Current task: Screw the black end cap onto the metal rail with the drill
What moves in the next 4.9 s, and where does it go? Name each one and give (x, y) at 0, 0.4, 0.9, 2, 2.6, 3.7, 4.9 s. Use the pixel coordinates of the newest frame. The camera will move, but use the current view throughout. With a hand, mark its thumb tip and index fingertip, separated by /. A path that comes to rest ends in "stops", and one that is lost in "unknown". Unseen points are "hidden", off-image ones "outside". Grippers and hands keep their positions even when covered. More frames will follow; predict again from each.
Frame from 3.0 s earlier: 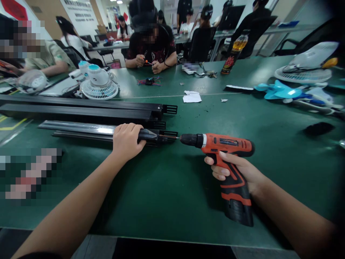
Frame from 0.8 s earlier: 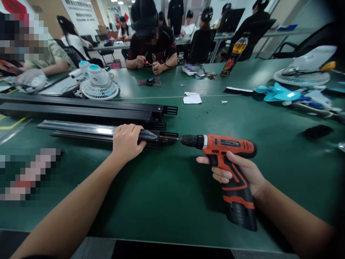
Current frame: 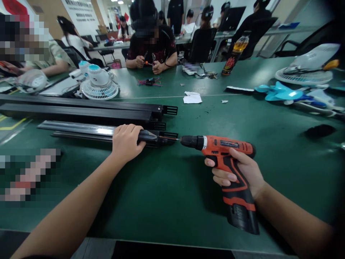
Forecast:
left hand: (143, 138)/(143, 131) (143, 138)/(143, 131) (143, 138)/(143, 132) (143, 138)/(143, 132) (143, 138)/(142, 132) (141, 138)/(141, 133) (136, 137)/(140, 133)
right hand: (227, 149)/(214, 163) (239, 143)/(210, 150) (246, 145)/(211, 152) (220, 157)/(213, 167) (219, 156)/(211, 166) (213, 158)/(201, 160) (215, 159)/(211, 167)

